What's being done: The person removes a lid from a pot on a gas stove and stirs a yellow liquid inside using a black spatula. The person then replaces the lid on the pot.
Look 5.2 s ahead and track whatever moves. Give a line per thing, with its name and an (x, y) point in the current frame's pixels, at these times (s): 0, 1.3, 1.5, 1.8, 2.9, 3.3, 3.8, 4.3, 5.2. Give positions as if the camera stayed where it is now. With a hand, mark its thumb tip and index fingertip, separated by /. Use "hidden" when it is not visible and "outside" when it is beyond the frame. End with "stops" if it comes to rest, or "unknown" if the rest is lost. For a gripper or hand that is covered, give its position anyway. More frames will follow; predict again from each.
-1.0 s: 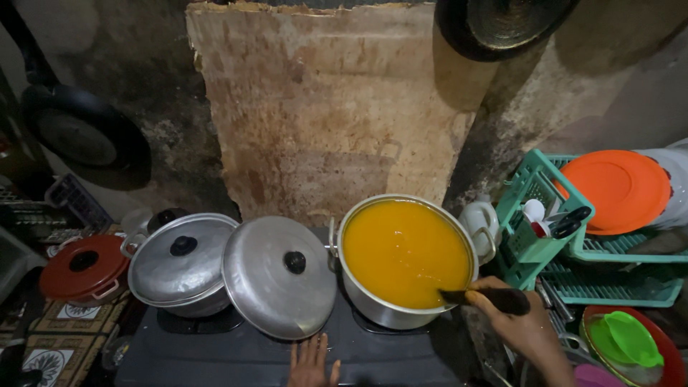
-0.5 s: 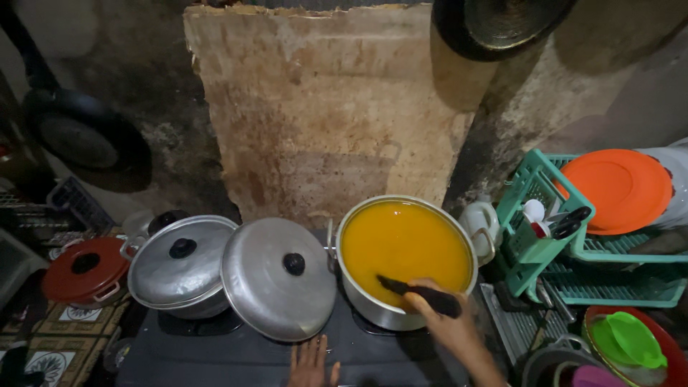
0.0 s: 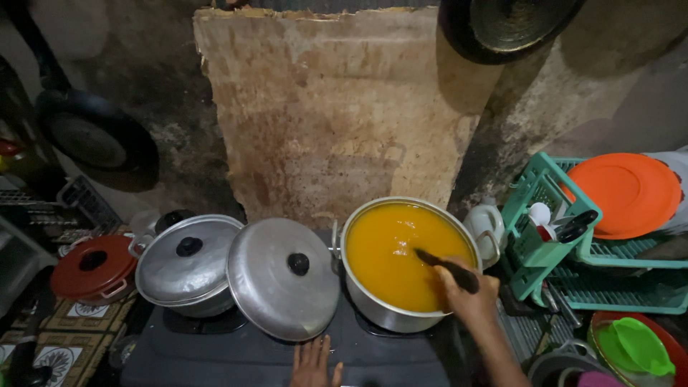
black spatula: (435, 261) (399, 284) (414, 277) (417, 277) (395, 258) (385, 250) (381, 237) (389, 233) (363, 244)
large aluminium pot lid with black knob: (284, 278) (284, 278) (284, 278) (284, 278) (284, 278) (284, 278) (281, 284) (271, 311) (435, 253)
left hand: (341, 361)/(326, 332) (393, 344)/(406, 343) (410, 348)/(416, 342) (407, 352)/(415, 340) (370, 328)/(380, 303) (352, 311)/(352, 282) (345, 302)/(346, 272) (357, 301)/(358, 264) (344, 295)/(345, 267)
right hand: (441, 269)/(443, 264) (412, 331)/(413, 310) (420, 341)/(416, 311) (415, 330)/(418, 310) (380, 340)/(395, 316) (308, 303)/(317, 274) (294, 276)/(296, 264) (285, 309)/(278, 283) (429, 238)/(421, 227)

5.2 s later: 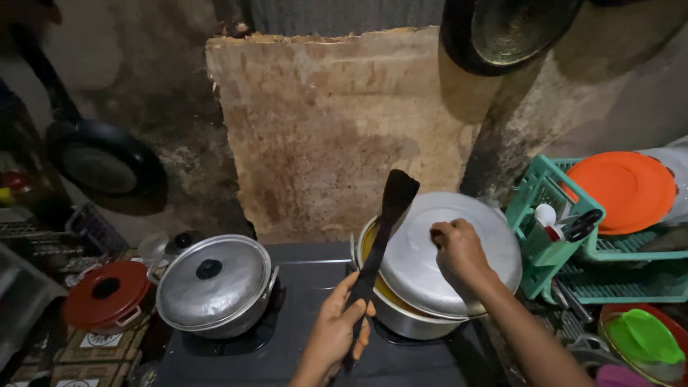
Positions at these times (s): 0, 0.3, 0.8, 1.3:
large aluminium pot lid with black knob: (447, 254) (439, 254) (429, 260) (424, 262)
left hand: (364, 301)/(361, 273) (360, 303)/(358, 277) (364, 306)/(362, 279) (361, 315)/(355, 285)
right hand: (440, 240)/(431, 230) (433, 240)/(425, 230) (427, 243)/(421, 232) (398, 252)/(392, 248)

